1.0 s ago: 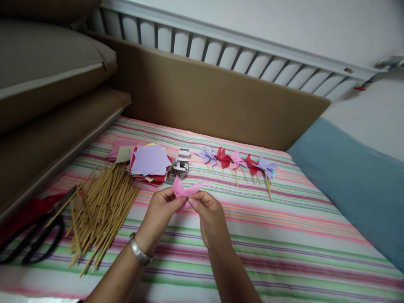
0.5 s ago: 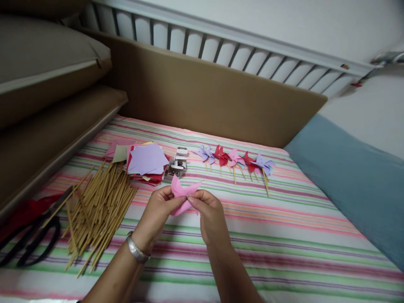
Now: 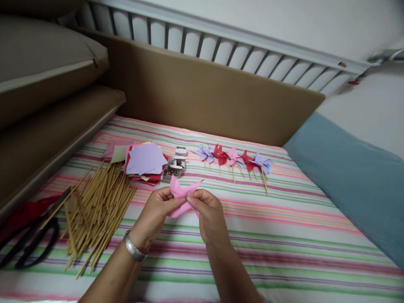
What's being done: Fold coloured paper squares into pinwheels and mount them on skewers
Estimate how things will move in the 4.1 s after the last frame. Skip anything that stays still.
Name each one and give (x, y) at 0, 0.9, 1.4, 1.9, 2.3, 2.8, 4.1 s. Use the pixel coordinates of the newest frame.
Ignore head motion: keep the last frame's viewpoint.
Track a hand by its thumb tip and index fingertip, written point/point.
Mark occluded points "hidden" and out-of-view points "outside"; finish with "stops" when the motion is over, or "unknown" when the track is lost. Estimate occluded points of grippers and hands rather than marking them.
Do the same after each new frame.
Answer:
pink paper pinwheel: (184, 195) (177, 197) (122, 247) (74, 250) (83, 263) (190, 212) (194, 208)
wooden skewer: (58, 208) (58, 208) (58, 208) (45, 213) (133, 161) (184, 192) (184, 194)
left hand: (188, 198)/(189, 193) (178, 194)/(175, 196) (120, 292)/(151, 259) (67, 270)/(94, 257) (78, 242)/(78, 254) (184, 207)/(186, 209) (185, 199)/(189, 199)
right hand: (188, 198)/(191, 198) (193, 197)/(193, 190) (66, 206)/(50, 211) (39, 207)/(30, 214) (107, 156)/(109, 148) (191, 195)/(187, 197) (192, 195)/(187, 195)

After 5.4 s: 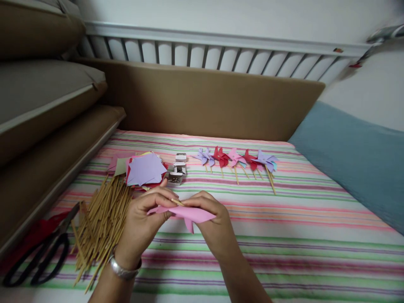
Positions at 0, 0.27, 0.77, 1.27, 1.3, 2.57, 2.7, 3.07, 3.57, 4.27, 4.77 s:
pink paper pinwheel: (186, 215) (185, 215) (177, 210) (164, 193) (164, 193) (202, 153) stops
wooden skewer: (177, 203) (175, 203) (175, 202) (190, 214) (191, 215) (205, 172) (205, 171) (204, 170) (204, 173) stops
lavender paper square: (146, 169) (146, 169) (146, 169) (146, 169) (146, 169) (146, 169) (146, 169) (146, 169) (146, 169) (143, 170) (164, 160)
left hand: (178, 208)/(178, 210) (177, 208)/(176, 211) (171, 207)/(171, 208) (167, 195)/(160, 189) (167, 195)/(159, 186) (146, 186)/(143, 173) (147, 187)/(144, 175) (146, 186)/(144, 175) (27, 191)/(13, 179) (22, 194)/(13, 187) (125, 184)/(135, 183)
right hand: (186, 210)/(180, 205) (187, 210)/(178, 206) (187, 209)/(178, 202) (190, 216)/(183, 212) (191, 218)/(186, 215) (205, 175)/(208, 174) unknown

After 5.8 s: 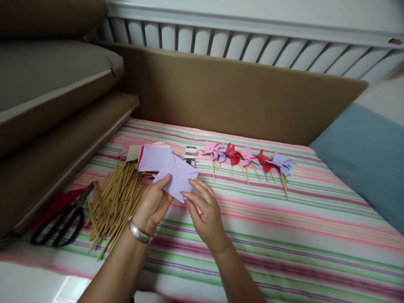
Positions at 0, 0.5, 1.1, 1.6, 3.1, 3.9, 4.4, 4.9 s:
lavender paper square: (177, 176) (179, 180) (189, 184) (188, 191) (171, 182) (182, 185) (184, 190) (190, 201)
left hand: (172, 175)/(174, 168) (178, 180)/(179, 177) (194, 188)/(193, 183) (189, 194)/(186, 184) (172, 181)/(170, 182) (183, 190)/(182, 189) (188, 193)/(183, 199) (187, 204)/(185, 206)
right hand: (191, 199)/(181, 194) (186, 197)/(183, 197) (193, 190)/(194, 194) (196, 192)/(203, 174) (184, 203)/(176, 199) (189, 198)/(186, 199) (190, 197)/(189, 198) (193, 200)/(195, 178)

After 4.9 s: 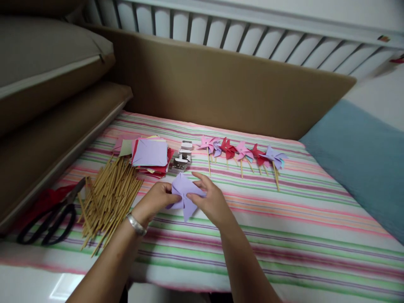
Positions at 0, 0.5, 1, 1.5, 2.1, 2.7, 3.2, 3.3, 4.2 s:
lavender paper square: (186, 194) (189, 202) (193, 186) (187, 186) (167, 177) (180, 184) (180, 185) (180, 185) (195, 188)
left hand: (183, 197)/(181, 200) (188, 204)/(186, 202) (193, 189)/(194, 185) (189, 184)/(187, 184) (166, 174)/(166, 172) (183, 185)/(183, 181) (184, 187)/(184, 186) (185, 188)/(184, 185) (192, 187)/(190, 181)
right hand: (189, 194)/(191, 172) (189, 201)/(183, 188) (193, 184)/(196, 174) (190, 183)/(191, 172) (184, 194)/(177, 191) (185, 189)/(183, 191) (185, 189)/(184, 191) (186, 189)/(184, 191) (196, 186)/(201, 170)

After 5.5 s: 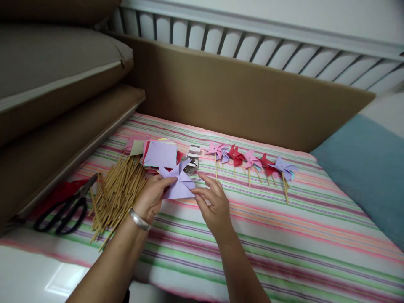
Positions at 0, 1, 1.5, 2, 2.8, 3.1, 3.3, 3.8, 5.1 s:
lavender paper square: (178, 180) (187, 188) (189, 189) (188, 189) (63, 146) (79, 148) (114, 157) (136, 162) (182, 181)
left hand: (181, 178)/(181, 174) (194, 188)/(192, 187) (194, 190)/(193, 189) (197, 191)/(195, 188) (65, 150)/(57, 149) (83, 153)/(76, 151) (118, 159)/(114, 158) (138, 163)/(139, 159) (185, 182)/(182, 177)
right hand: (198, 193)/(191, 192) (195, 193)/(193, 194) (196, 191)/(194, 193) (197, 191)/(195, 193) (155, 202)/(152, 201) (189, 172)/(186, 173) (184, 169)/(185, 171) (181, 166)/(186, 166) (216, 205)/(211, 204)

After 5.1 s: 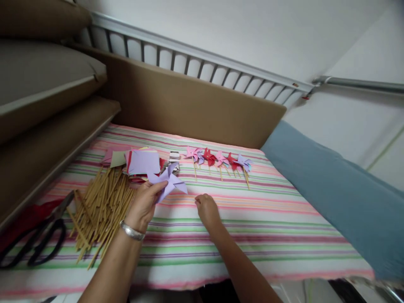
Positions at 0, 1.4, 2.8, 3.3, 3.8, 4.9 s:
lavender paper square: (169, 181) (180, 185) (181, 187) (181, 187) (180, 189) (169, 185)
left hand: (171, 181)/(167, 178) (185, 184)/(184, 181) (186, 188)/(185, 186) (186, 188)/(185, 184) (185, 188)/(184, 184) (174, 185)/(173, 185)
right hand: (198, 201)/(194, 201) (186, 187)/(184, 188) stops

